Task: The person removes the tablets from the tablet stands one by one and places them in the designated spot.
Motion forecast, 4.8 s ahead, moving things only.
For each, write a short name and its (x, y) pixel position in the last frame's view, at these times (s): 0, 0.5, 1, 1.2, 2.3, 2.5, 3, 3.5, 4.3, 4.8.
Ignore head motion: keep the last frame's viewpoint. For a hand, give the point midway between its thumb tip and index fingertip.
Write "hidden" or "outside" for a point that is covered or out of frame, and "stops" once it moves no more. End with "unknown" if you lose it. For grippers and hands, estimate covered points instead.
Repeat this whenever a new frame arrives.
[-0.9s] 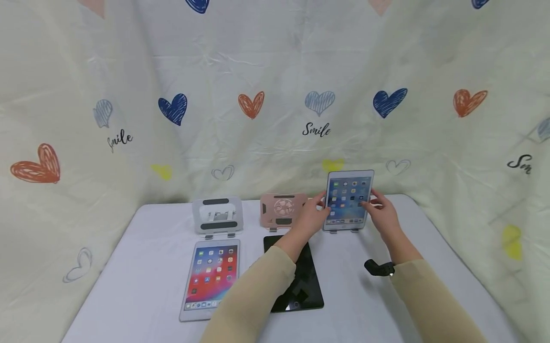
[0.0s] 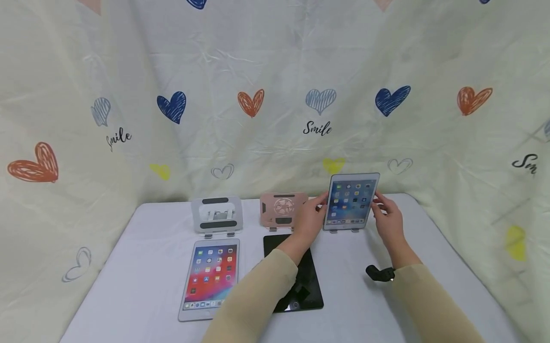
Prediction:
white tablet with blue screen: (351, 201) (351, 202) (352, 201) (351, 201) (351, 211) (351, 214) (349, 221) (353, 230) (360, 244) (364, 251)
left hand: (336, 198) (337, 197) (337, 197) (337, 197) (335, 203) (334, 206) (333, 212) (335, 221) (342, 236) (347, 246)
right hand: (384, 196) (384, 197) (384, 196) (385, 196) (386, 203) (384, 205) (382, 212) (384, 217) (387, 232) (392, 240)

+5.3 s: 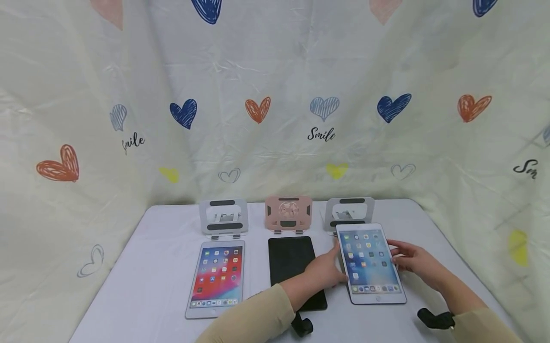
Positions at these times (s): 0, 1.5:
white tablet with blue screen: (370, 262) (370, 274)
left hand: (353, 260) (352, 276)
right hand: (397, 251) (396, 262)

